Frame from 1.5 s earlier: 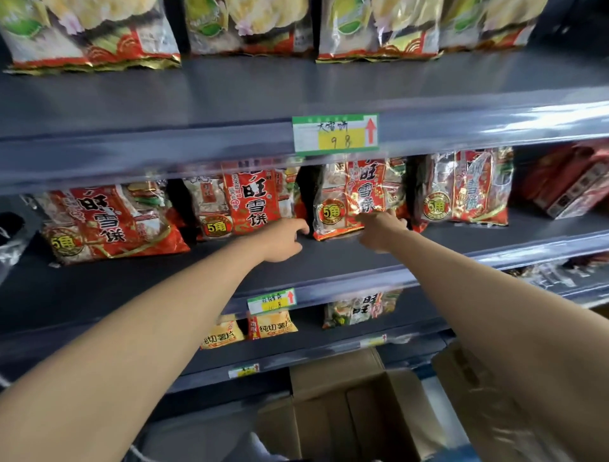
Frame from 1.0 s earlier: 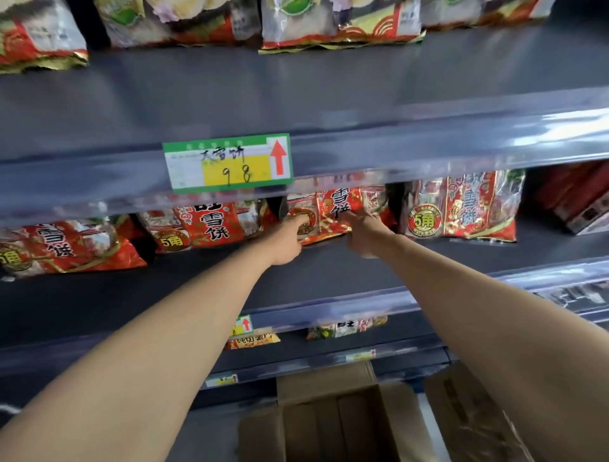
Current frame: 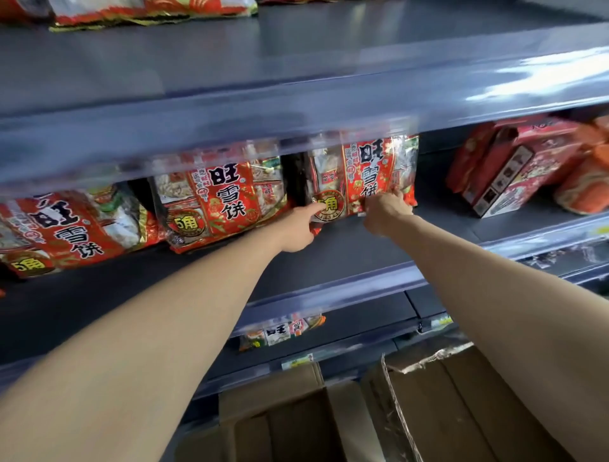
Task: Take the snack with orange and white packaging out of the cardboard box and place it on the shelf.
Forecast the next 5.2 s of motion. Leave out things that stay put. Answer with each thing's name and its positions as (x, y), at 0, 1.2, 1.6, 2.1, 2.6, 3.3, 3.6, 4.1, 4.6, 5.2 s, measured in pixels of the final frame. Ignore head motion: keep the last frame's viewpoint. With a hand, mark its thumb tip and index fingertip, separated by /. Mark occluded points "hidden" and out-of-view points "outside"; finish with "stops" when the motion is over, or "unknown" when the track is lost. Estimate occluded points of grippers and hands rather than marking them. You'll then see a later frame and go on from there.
red rice cracker bag: (362, 173) (334, 210) stops
large white and gold rice cracker bag: (152, 10) (152, 10) (152, 10) (152, 10) outside outside outside outside stops
left hand: (310, 235)/(325, 202) (87, 243)/(149, 192) unknown
right hand: (376, 218)/(367, 209) (95, 97)/(128, 113) outside outside outside outside outside outside outside outside

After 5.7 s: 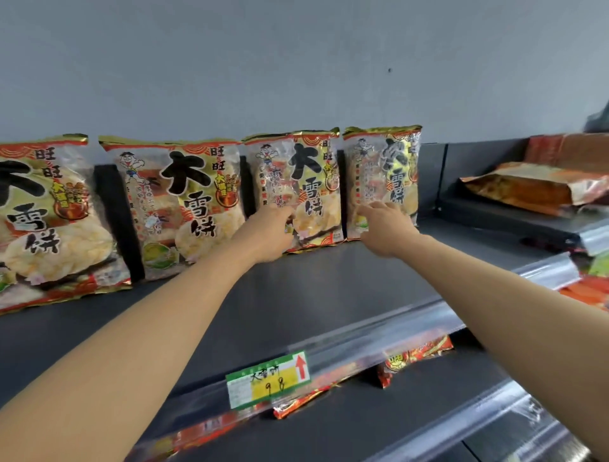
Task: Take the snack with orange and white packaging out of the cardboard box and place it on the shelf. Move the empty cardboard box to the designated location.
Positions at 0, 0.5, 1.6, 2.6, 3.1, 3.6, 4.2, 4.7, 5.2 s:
left hand: (296, 234)/(296, 211) (422, 244)/(429, 223) outside outside unknown
right hand: (367, 230)/(358, 208) (440, 241)/(426, 233) outside outside unknown

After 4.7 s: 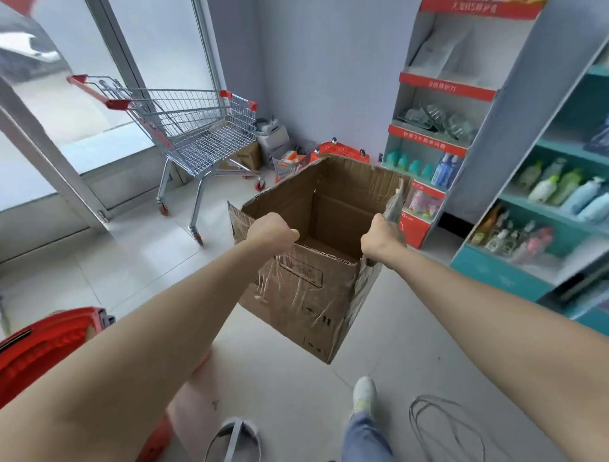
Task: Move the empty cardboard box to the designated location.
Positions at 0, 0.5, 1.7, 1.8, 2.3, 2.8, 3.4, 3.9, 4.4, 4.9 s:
large worn cardboard box with tape: (319, 248) (335, 157) (343, 112) (348, 115) (346, 119) (343, 118) (346, 121) (346, 121) hidden hidden
left hand: (292, 230)/(282, 241) (323, 132)/(316, 138) (330, 90)/(323, 92) (330, 96)/(324, 97) (324, 105)/(319, 107) (319, 101)/(314, 103) (316, 72)/(316, 74) (291, 50)/(288, 50) (271, 96)/(257, 96) (392, 238)/(378, 258)
right hand: (371, 236)/(376, 225) (374, 129)/(376, 122) (364, 89)/(364, 88) (363, 94)/(364, 93) (352, 98)/(357, 95) (344, 93)/(348, 95) (329, 67)/(330, 69) (300, 51)/(296, 52) (271, 88)/(259, 91) (349, 219)/(340, 238)

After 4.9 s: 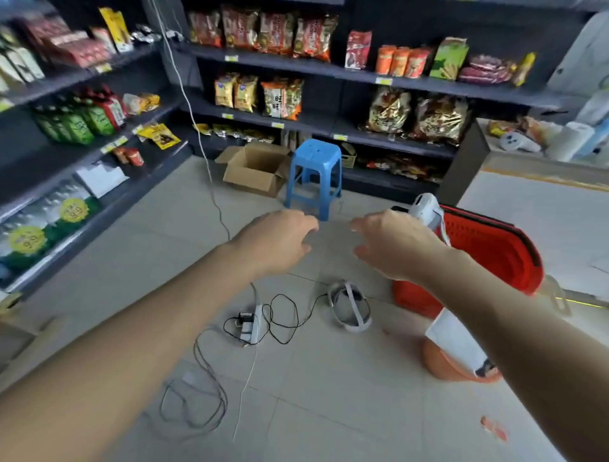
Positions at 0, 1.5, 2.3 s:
left hand: (311, 242)/(317, 224) (249, 76)/(249, 78) (247, 96)/(246, 100)
right hand: (356, 239)/(354, 227) (272, 77)/(277, 80) (258, 96)/(261, 99)

